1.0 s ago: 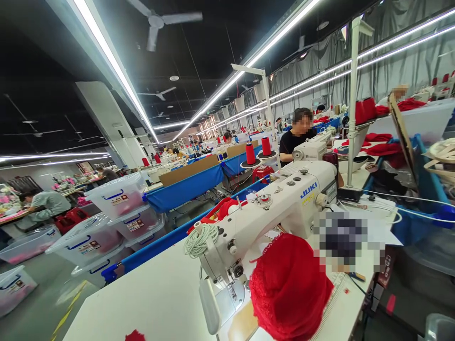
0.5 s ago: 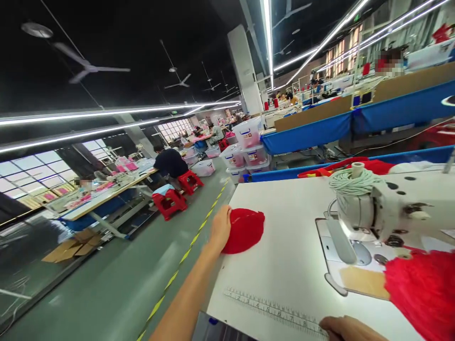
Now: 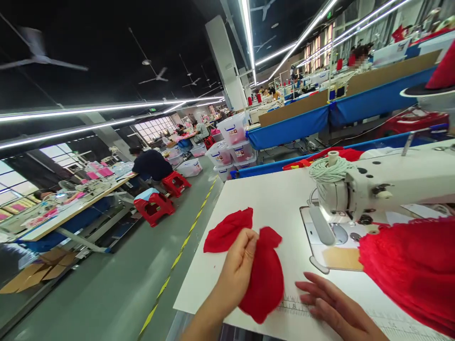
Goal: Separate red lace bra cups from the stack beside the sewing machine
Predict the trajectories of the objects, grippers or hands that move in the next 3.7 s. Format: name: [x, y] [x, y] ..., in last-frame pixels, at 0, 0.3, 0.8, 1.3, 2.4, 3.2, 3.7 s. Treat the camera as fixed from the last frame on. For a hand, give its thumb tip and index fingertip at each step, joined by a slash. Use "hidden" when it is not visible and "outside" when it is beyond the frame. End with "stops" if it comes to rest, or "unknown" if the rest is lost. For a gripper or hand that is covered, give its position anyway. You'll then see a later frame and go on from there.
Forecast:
red lace bra cup: [263, 279] [313, 306] [320, 306] [332, 308] [322, 289] [326, 264] [326, 267]
left hand: [255, 235]/[258, 248] [301, 272]/[303, 281] [306, 247]/[311, 250] [339, 291]/[339, 283] [375, 286]/[399, 318] [299, 233]/[301, 235] [309, 239]/[309, 239]
right hand: [319, 301]/[302, 279] [334, 268]/[320, 267] [348, 271]/[337, 263] [353, 258]/[345, 255] [331, 241]/[337, 269] [363, 281]/[375, 310] [364, 273]/[372, 291]

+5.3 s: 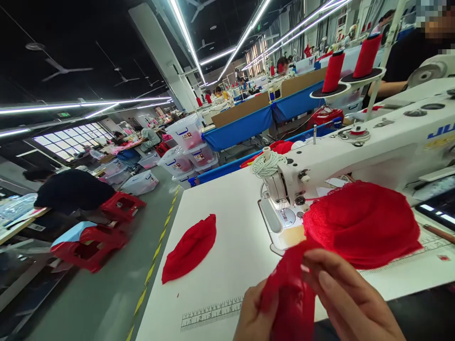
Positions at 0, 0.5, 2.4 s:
red lace bra cup: [293, 289] [279, 264] [317, 249]
left hand: [272, 273]/[277, 273] [259, 240]/[270, 242] [271, 247]/[263, 255]
right hand: [317, 266]/[303, 248] [294, 295]/[279, 260] [361, 256]/[343, 257]

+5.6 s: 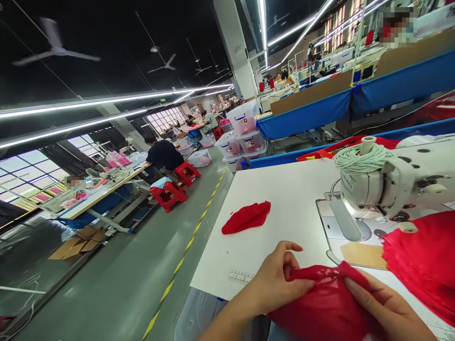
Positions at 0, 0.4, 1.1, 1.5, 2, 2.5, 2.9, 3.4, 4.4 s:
red lace bra cup: [323, 303] [330, 296] [342, 301] [351, 309] [360, 318] [334, 269] [328, 265] [380, 295] [364, 282]
left hand: [325, 289]/[306, 261] [331, 247]/[320, 255] [341, 293]/[339, 292] outside/[352, 336] [375, 329]/[377, 324] [310, 233]/[314, 238] [298, 229]/[296, 235] [382, 309]/[373, 286] [371, 269]/[377, 281]
right hand: [349, 279]/[334, 269] [360, 252]/[341, 249] [368, 248]/[369, 262] unknown

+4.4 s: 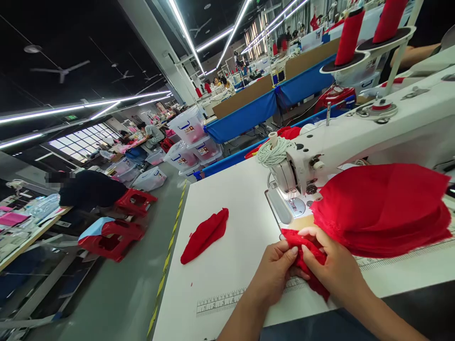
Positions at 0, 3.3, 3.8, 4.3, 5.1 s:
red lace bra cup: [307, 256] [380, 217] [381, 212] stops
red lace bra cup: [205, 236] [205, 236] [210, 234] [242, 250] [297, 279]
left hand: [304, 246]/[313, 252] [330, 219]/[320, 206] [200, 228]/[203, 230] [224, 249]/[232, 251] [274, 247]/[272, 255]

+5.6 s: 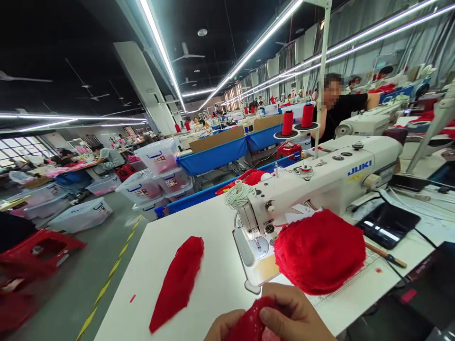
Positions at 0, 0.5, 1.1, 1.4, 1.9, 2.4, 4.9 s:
red lace bra cup: [252, 324] [259, 329] outside outside outside [259, 296] hidden
right hand: [266, 315]/[268, 329] [259, 280]/[266, 296] [258, 275]/[261, 287] [258, 268]/[268, 287] [265, 291]/[263, 284] [290, 303]/[302, 334] unknown

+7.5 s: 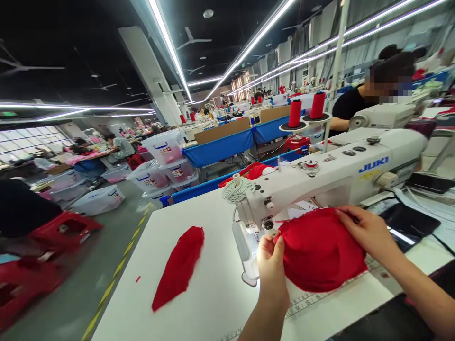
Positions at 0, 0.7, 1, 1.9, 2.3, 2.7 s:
red lace bra cup: [321, 248] [294, 263] stops
red lace bra cup: [179, 267] [168, 271] [181, 333] outside outside [193, 319]
left hand: [287, 235]/[281, 239] [196, 258]/[189, 265] [188, 279]/[198, 286] outside outside [208, 281]/[213, 279]

